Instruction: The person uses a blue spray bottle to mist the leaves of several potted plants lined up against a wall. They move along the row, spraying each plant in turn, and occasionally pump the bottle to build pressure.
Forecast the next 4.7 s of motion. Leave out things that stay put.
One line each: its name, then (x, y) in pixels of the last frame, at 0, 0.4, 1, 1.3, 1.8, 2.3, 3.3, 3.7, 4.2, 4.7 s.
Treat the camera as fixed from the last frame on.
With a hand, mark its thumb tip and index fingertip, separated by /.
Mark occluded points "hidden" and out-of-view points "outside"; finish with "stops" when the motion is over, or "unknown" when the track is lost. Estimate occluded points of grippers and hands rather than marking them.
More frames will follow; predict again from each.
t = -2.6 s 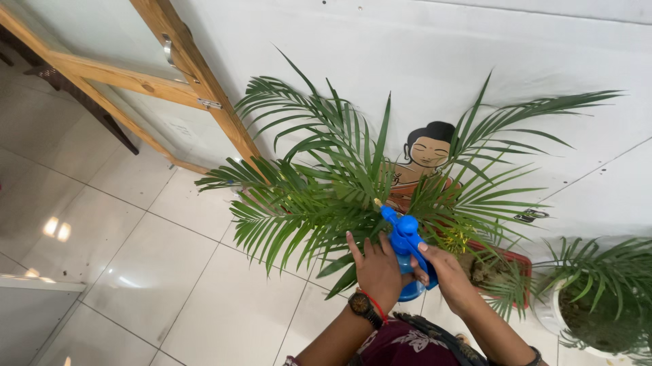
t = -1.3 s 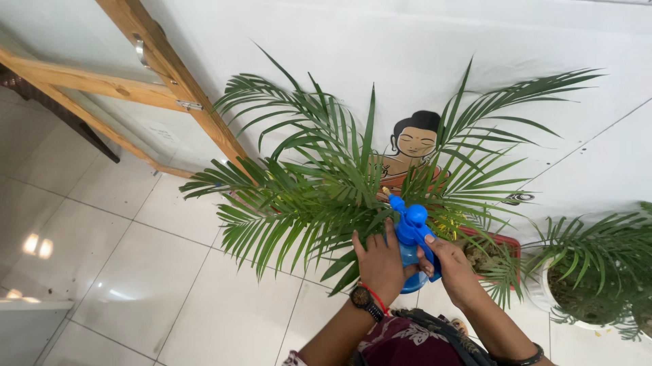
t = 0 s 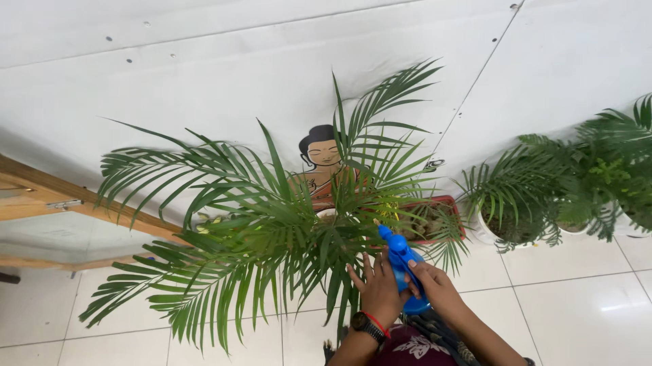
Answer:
blue spray bottle: (405, 272) (437, 267) (532, 275) (598, 278) outside outside outside outside outside outside
left hand: (410, 294)/(382, 249) (439, 293)/(415, 242) (524, 300)/(508, 242) (585, 303)/(572, 242) (636, 309)/(627, 249) outside outside outside outside outside
right hand: (412, 263)/(407, 282) (447, 261)/(438, 279) (554, 268)/(536, 285) (625, 268)/(604, 286) outside outside outside outside outside outside

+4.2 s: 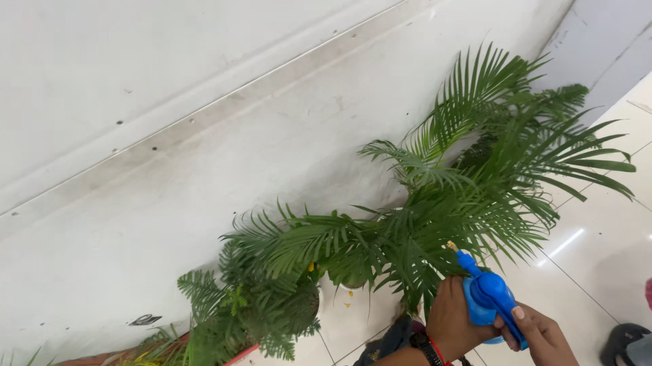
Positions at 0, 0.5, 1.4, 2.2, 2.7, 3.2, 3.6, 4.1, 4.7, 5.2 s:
blue spray bottle: (488, 300) (556, 253) (568, 179) (585, 180) (606, 169) (618, 167) (624, 164) outside outside outside
left hand: (503, 331)/(465, 284) (572, 279)/(534, 229) (592, 194)/(545, 152) (615, 198)/(553, 171) (633, 182)/(583, 149) (638, 189)/(584, 151) (632, 183)/(593, 145) outside outside outside
right hand: (518, 309)/(501, 321) (587, 261)/(568, 276) (600, 171)/(577, 194) (599, 177)/(592, 193) (618, 165)/(608, 184) (640, 159)/(627, 178) (645, 152)/(630, 174) outside outside outside

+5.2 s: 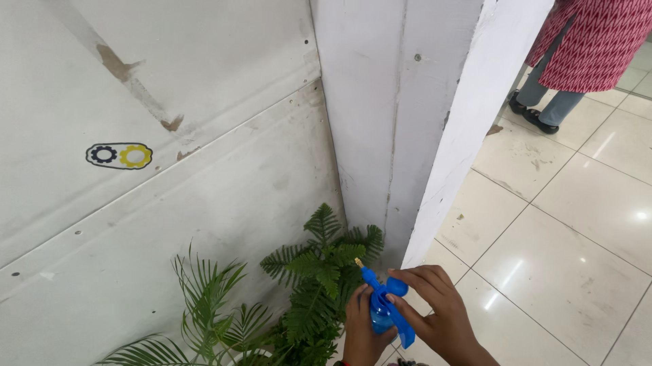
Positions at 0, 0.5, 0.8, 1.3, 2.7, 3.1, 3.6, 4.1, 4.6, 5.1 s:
blue spray bottle: (385, 309) (374, 311) (379, 306) (378, 302) (391, 317) (389, 306) (387, 317) (382, 317) (378, 317) (372, 332)
left hand: (397, 330)/(372, 288) (386, 335)/(363, 291) (392, 332)/(367, 288) (393, 322)/(365, 284) (401, 328)/(365, 290) (400, 323)/(365, 282) (400, 337)/(369, 297) (394, 333)/(357, 293) (388, 336)/(355, 302) (381, 353)/(349, 315)
right hand: (393, 299)/(394, 274) (381, 305)/(384, 278) (378, 303)/(382, 281) (382, 306)/(384, 280) (387, 294)/(388, 313) (388, 287)/(389, 308) (388, 311)/(392, 333) (386, 308)/(386, 329) (381, 308)/(380, 329) (367, 313)/(364, 336)

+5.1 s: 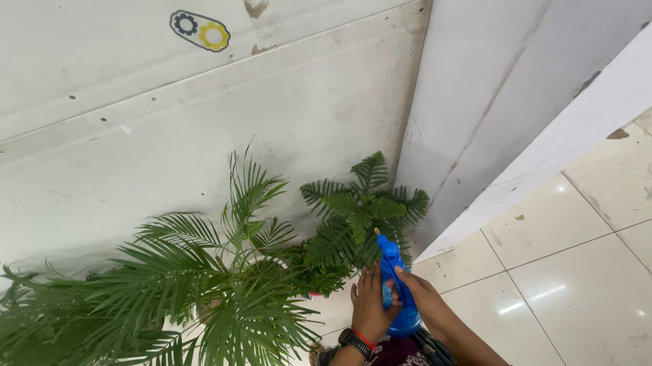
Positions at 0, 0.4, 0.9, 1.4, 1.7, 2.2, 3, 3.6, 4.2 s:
blue spray bottle: (397, 287) (353, 301) (286, 331) (271, 355) outside outside outside outside outside
left hand: (399, 307)/(378, 265) (355, 319)/(338, 275) (297, 356)/(278, 302) outside/(266, 328) outside/(249, 351) outside outside outside outside
right hand: (401, 269)/(390, 287) (355, 284)/(344, 301) (281, 335)/(279, 347) outside outside outside outside outside outside

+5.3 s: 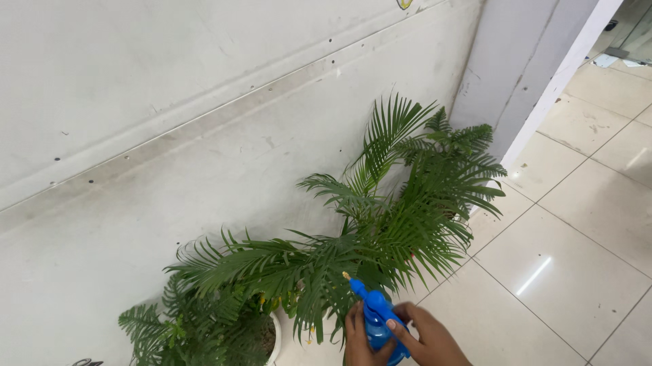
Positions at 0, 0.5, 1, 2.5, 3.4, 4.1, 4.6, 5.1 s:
blue spray bottle: (382, 323) (383, 321) (376, 321) (361, 318) (359, 321) (379, 303) (370, 306) (384, 329)
left hand: (392, 339)/(360, 299) (395, 343)/(367, 300) (395, 339)/(365, 300) (383, 339)/(353, 300) (382, 343)/(353, 298) (399, 329)/(372, 282) (387, 325)/(350, 290) (398, 354)/(352, 310)
right hand: (391, 324)/(394, 312) (394, 304)/(392, 280) (399, 314)/(393, 289) (379, 316)/(376, 297) (361, 324)/(353, 302) (406, 301)/(403, 275) (389, 309)/(390, 315) (388, 314)/(388, 329)

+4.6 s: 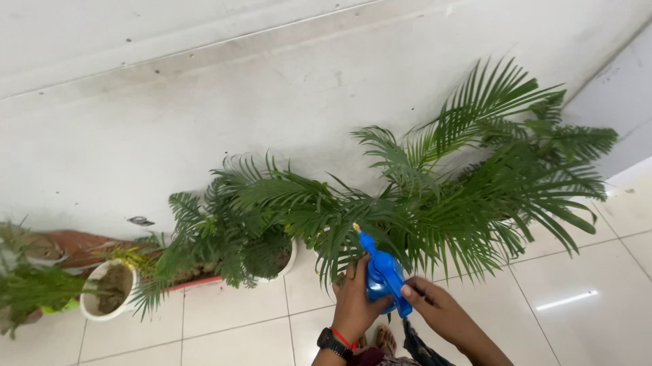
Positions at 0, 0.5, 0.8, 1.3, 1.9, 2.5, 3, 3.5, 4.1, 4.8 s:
blue spray bottle: (383, 278) (389, 302) (380, 305) (302, 319) (236, 319) (218, 281) (221, 294) (155, 296) (114, 319) (122, 344)
left hand: (392, 301)/(368, 255) (393, 328)/(364, 272) (382, 331)/(362, 275) (299, 344)/(294, 285) (239, 331)/(236, 294) (221, 298)/(214, 259) (216, 311)/(214, 275) (154, 314)/(160, 269) (113, 336)/(122, 289) outside/(93, 327)
right hand: (401, 289)/(400, 293) (398, 291)/(392, 304) (386, 299)/(379, 310) (310, 310)/(304, 319) (228, 313)/(224, 321) (213, 276)/(209, 284) (224, 284)/(220, 292) (152, 289)/(148, 295) (113, 312)/(108, 319) (138, 339)/(139, 345)

